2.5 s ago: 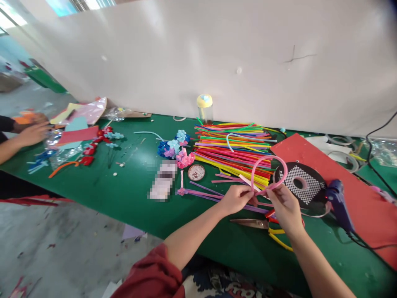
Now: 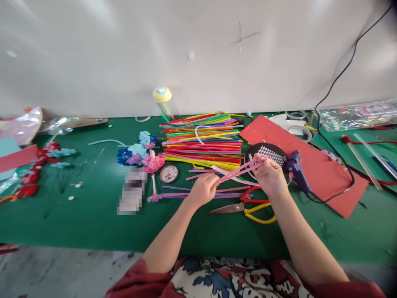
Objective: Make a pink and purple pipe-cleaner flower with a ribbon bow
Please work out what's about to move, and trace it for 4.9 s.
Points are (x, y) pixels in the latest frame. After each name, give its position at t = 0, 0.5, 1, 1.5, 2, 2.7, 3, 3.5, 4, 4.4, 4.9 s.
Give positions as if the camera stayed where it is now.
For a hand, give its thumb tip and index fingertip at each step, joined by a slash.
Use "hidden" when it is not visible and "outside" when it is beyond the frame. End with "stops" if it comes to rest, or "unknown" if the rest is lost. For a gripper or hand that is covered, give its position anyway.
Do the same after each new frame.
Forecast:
long pink pipe cleaners: (236, 172) (224, 175) (211, 185) (211, 185) (215, 200) stops
pink pipe cleaner: (196, 177) hidden hidden hidden hidden (218, 180) (217, 181) (224, 182) (225, 185) (218, 199) (223, 190)
left hand: (217, 181)/(219, 187) (196, 178)/(201, 185) (197, 187)/(193, 188) (203, 173)/(207, 172) (205, 178)/(210, 177) (202, 181)/(208, 184) (205, 178)/(208, 180) (218, 183)/(222, 179) (224, 186)/(227, 193) (226, 190)/(225, 196) (225, 190)/(224, 191)
right hand: (264, 160)/(261, 161) (248, 169)/(245, 173) (236, 183)/(231, 171) (234, 179)/(226, 172) (239, 180)/(227, 167) (231, 180)/(224, 175) (231, 180)/(223, 179) (235, 179)/(226, 177) (237, 180)/(227, 179) (232, 183)/(224, 182) (232, 180)/(228, 182)

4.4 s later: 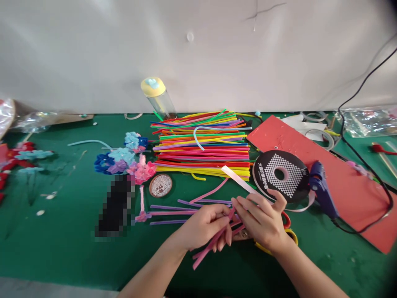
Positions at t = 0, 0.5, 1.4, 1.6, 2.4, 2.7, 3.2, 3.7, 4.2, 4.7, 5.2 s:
pink pipe cleaner: (222, 228) (228, 214) (237, 211) (236, 214) (232, 211) (233, 212) (235, 207) (233, 218) (233, 211) (231, 211) (231, 218)
left hand: (233, 217)/(231, 224) (231, 217)/(230, 218) (239, 214)/(236, 214) (240, 218)/(236, 215) (231, 210)/(232, 217) (230, 211)/(229, 222) (226, 216)/(232, 211) (233, 212)/(229, 224) (225, 209)/(226, 219) (225, 212)/(229, 215) (229, 209)/(228, 224)
right hand: (241, 207)/(230, 205) (240, 203)/(234, 205) (237, 217)/(243, 215) (235, 221)/(241, 218) (235, 206)/(236, 208) (237, 208)/(237, 210) (231, 210)/(230, 210) (238, 212)/(230, 220) (231, 215)/(229, 212) (234, 210)/(232, 213) (240, 212)/(235, 219)

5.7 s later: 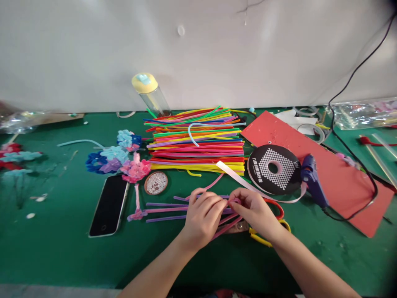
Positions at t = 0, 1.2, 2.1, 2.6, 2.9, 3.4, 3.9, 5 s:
pink pipe cleaner: (232, 202) (229, 202) (227, 202) (224, 207) (223, 208) (222, 209) (222, 207) (222, 212)
left hand: (222, 205)/(228, 204) (224, 203)/(226, 207) (228, 207)/(229, 205) (223, 200)/(222, 208) (223, 201)/(222, 209) (221, 201)/(220, 209) (221, 199)/(219, 207) (225, 201)/(222, 210)
right hand: (228, 203)/(230, 205) (232, 193)/(231, 196) (229, 197)/(230, 196) (225, 203)/(224, 201) (226, 204)/(224, 204) (226, 204)/(223, 209) (225, 210)/(222, 206) (229, 205)/(225, 211)

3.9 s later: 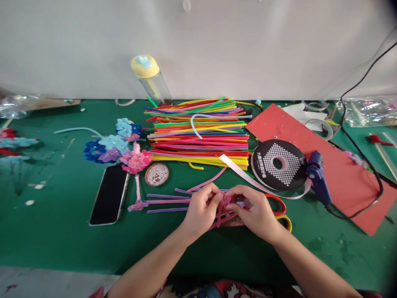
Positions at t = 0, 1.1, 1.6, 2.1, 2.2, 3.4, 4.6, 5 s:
pink pipe cleaner: (225, 201) (225, 206) (226, 203) (229, 197) (229, 197) (238, 197) (234, 194) (233, 193)
short pink pipe cleaner: (209, 181) (209, 181) (209, 181) (209, 181) (209, 181) (209, 181) (228, 197) (227, 195)
left hand: (225, 193)/(222, 201) (229, 195)/(225, 205) (231, 194)/(227, 203) (229, 198)/(227, 210) (229, 198)/(227, 210) (223, 194)/(228, 198) (226, 199)/(230, 200) (221, 195)/(226, 195)
right hand: (227, 204)/(225, 200) (232, 199)/(228, 206) (234, 197)/(228, 206) (238, 195)/(232, 203) (234, 197)/(233, 200) (238, 190)/(238, 198) (243, 184)/(232, 175) (244, 186)/(233, 181)

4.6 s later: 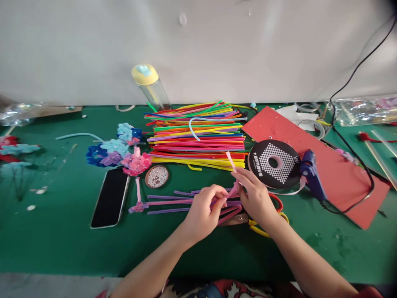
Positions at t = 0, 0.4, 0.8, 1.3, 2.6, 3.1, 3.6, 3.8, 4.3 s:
pink pipe cleaner: (232, 192) (231, 192) (228, 192) (228, 196) (232, 197) (231, 200) (231, 197) (229, 200) (230, 194)
short pink pipe cleaner: (226, 195) (225, 194) (224, 193) (216, 228) (225, 210) (226, 212) (224, 205) (221, 212) (227, 195)
left hand: (224, 197)/(228, 198) (219, 194)/(224, 193) (220, 193)/(223, 198) (232, 201)/(229, 208) (228, 199)/(231, 199) (231, 201)/(233, 204) (226, 197)/(229, 204) (229, 198)/(228, 208) (221, 194)/(224, 202)
right hand: (240, 183)/(230, 175) (241, 185)/(230, 180) (240, 189)/(231, 188) (238, 192)/(228, 191) (229, 200)/(237, 198) (230, 206)/(239, 203) (229, 198)/(229, 199) (232, 198)/(229, 202) (228, 200)/(225, 189)

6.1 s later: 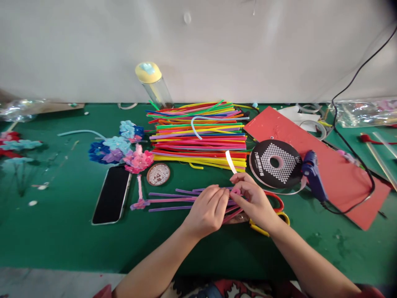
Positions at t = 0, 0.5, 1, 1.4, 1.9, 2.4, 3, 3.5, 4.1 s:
pink pipe cleaner: (234, 193) (232, 196) (225, 216) (230, 194) (230, 194) (233, 192) (229, 199) (232, 194) (228, 194)
short pink pipe cleaner: (233, 194) (231, 197) (213, 225) (225, 201) (229, 197) (233, 193) (228, 207) (229, 211) (225, 211)
left hand: (225, 200)/(230, 193) (224, 198)/(229, 202) (234, 207)/(230, 217) (230, 190)/(223, 201) (233, 195)/(230, 199) (225, 197)/(232, 198) (230, 197)/(229, 211) (233, 200)/(234, 203) (230, 196)/(230, 197)
right hand: (231, 192)/(233, 198) (233, 196)/(232, 198) (238, 204)/(231, 214) (242, 187)/(235, 188) (234, 191)/(232, 192) (231, 193)/(230, 194) (236, 195)/(230, 204) (233, 191)/(235, 192) (232, 193)/(231, 193)

